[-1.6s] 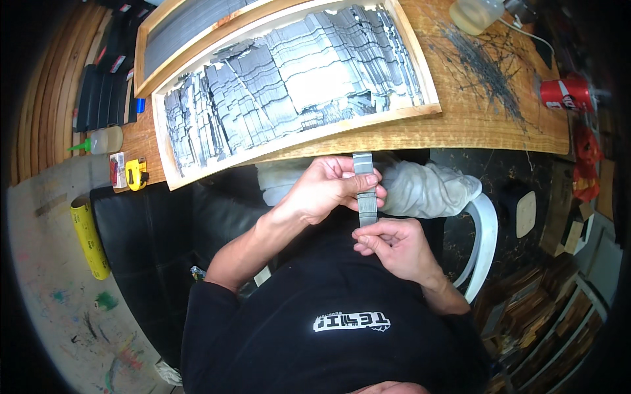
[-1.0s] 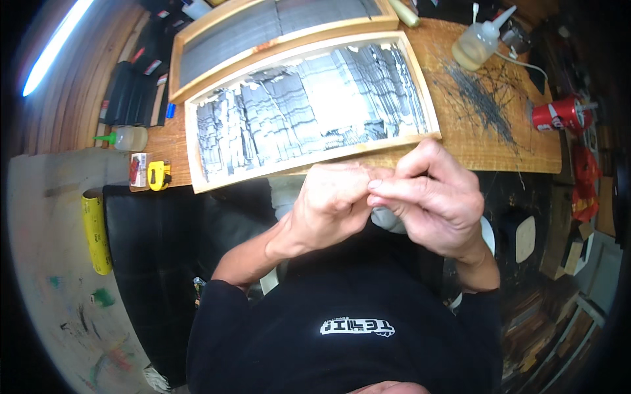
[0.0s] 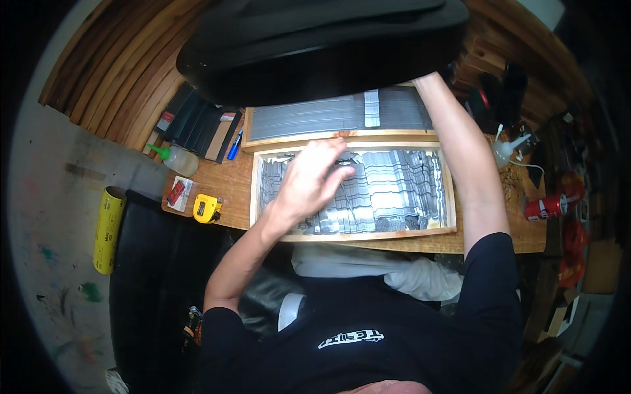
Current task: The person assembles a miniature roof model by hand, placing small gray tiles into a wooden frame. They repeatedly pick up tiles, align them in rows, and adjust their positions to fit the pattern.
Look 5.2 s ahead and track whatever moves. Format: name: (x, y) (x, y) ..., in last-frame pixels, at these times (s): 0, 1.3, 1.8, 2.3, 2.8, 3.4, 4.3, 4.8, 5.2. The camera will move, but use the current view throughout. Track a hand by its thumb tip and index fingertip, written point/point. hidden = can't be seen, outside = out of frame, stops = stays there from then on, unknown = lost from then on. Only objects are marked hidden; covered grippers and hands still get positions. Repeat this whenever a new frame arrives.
left hand: (350, 173)/(346, 145) (384, 152)/(378, 126) (354, 129)/(352, 122) (242, 158)/(242, 148) (252, 228)/(248, 221) (262, 227)/(257, 217) (283, 228)/(277, 214) (284, 229)/(270, 213) (284, 230)/(269, 214)
right hand: (363, 64)/(360, 62) (366, 86)/(365, 91) (320, 85)/(325, 97) (350, 155)/(355, 156) (330, 168)/(330, 167) (316, 145)/(316, 144) (284, 163)/(286, 159) (278, 164)/(276, 160) (277, 165)/(276, 161)

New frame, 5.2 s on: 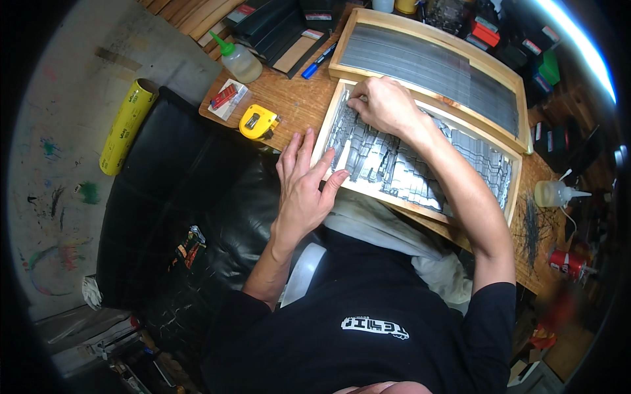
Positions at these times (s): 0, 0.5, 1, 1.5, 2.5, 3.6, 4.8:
left hand: (346, 175)/(331, 151) (339, 175)/(331, 157) (306, 161)/(306, 153) (302, 160)/(301, 150) (322, 152)/(314, 134) (328, 153)/(320, 126) (328, 151)/(320, 124)
right hand: (356, 103)/(356, 98) (350, 120)/(344, 115) (339, 152)/(335, 151) (338, 152)/(332, 146) (380, 125)/(376, 127) (376, 119)/(372, 124) (375, 118)/(371, 122)

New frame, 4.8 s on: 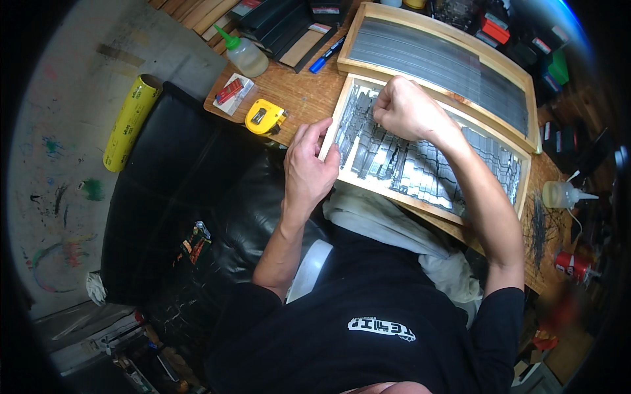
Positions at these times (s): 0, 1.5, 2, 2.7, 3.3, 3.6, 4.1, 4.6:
loose bunch of thin gray metal strips: hidden hidden hidden hidden (331, 127) (323, 117) (366, 206) (401, 254)
left hand: (335, 147)/(328, 120) (334, 147)/(327, 120) (335, 147)/(327, 121) (334, 105)/(326, 82) (342, 107)/(342, 94) (316, 89)/(321, 84) (352, 195)/(352, 188) (393, 253)/(397, 241)
right hand: (384, 114)/(380, 118) (377, 115)/(373, 118) (376, 114)/(370, 116) (374, 120)/(370, 119) (367, 122)/(364, 120) (406, 116)/(405, 120) (375, 240)/(388, 202) (415, 264)/(423, 264)

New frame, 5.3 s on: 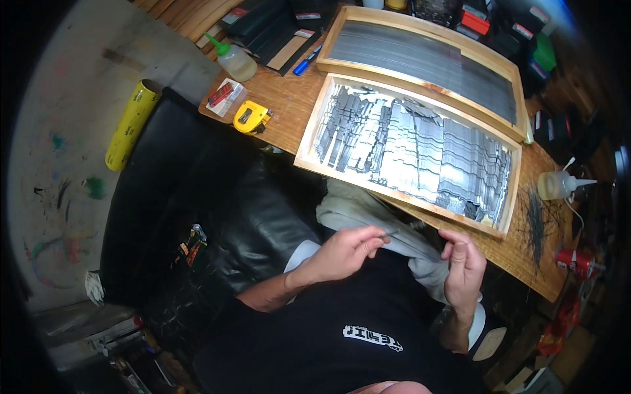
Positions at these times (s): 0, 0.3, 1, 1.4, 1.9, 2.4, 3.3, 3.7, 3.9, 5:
loose bunch of thin gray metal strips: (385, 235) (431, 248) (442, 274) (440, 277) (435, 269) (430, 261) (398, 243) (397, 243) (396, 246) (391, 243)
left hand: (381, 246)/(387, 242) (419, 259)/(426, 250) (449, 239)/(473, 261) (447, 245)/(462, 265) (436, 243)/(445, 266) (436, 259)/(445, 250) (395, 218)/(398, 218) (396, 225)/(400, 223) (395, 224)/(399, 223) (380, 211)/(386, 215)
right hand: (453, 238)/(439, 230) (446, 246)/(426, 233) (466, 273)/(471, 279) (460, 274)/(467, 279) (448, 266)/(452, 266) (419, 272)/(409, 271) (415, 271)/(413, 257) (401, 274)/(407, 262) (398, 283)/(405, 272) (408, 279)/(409, 268)

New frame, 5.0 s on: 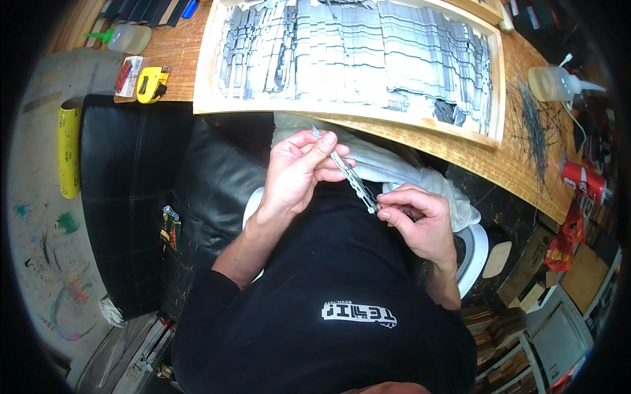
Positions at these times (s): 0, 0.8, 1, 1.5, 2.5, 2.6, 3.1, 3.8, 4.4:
loose bunch of thin gray metal strips: (348, 172) (351, 176) (352, 176) (350, 176) (348, 178) (349, 177) (353, 177) (353, 186) (325, 164)
left hand: (324, 135)/(334, 138) (336, 140)/(344, 143) (334, 141)/(344, 142) (337, 143)/(345, 141) (338, 146)/(343, 145) (338, 147)/(343, 146) (341, 151)/(344, 151) (328, 198)/(338, 192) (306, 145)/(310, 147)
right hand: (380, 214)/(379, 199) (384, 214)/(383, 203) (378, 224)/(380, 206) (384, 222)/(380, 212) (382, 215)/(378, 207) (379, 214)/(376, 205) (382, 208)/(382, 200) (375, 213)/(376, 205) (365, 205)/(364, 196)

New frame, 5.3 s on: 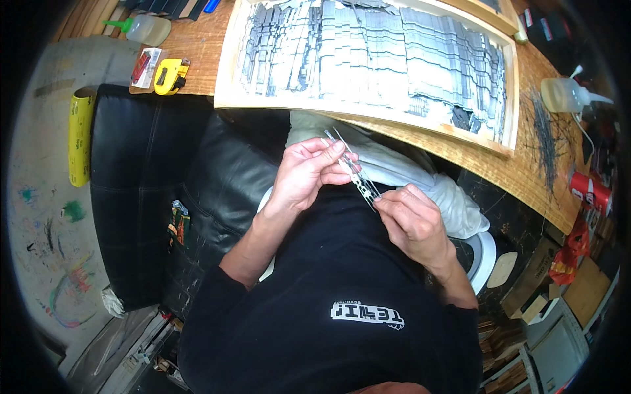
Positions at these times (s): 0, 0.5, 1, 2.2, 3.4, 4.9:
loose bunch of thin gray metal strips: (355, 171) (359, 174) (363, 173) (362, 172) (363, 169) (360, 157)
left hand: (336, 143)/(346, 147) (344, 148)/(351, 150) (350, 149)/(356, 148) (346, 141)/(355, 140) (344, 144)/(352, 139) (344, 169)/(356, 167)
right hand: (379, 209)/(380, 204) (385, 214)/(387, 205) (390, 207)/(389, 196) (388, 213)/(383, 206) (389, 208)/(386, 200) (385, 194)/(385, 187)

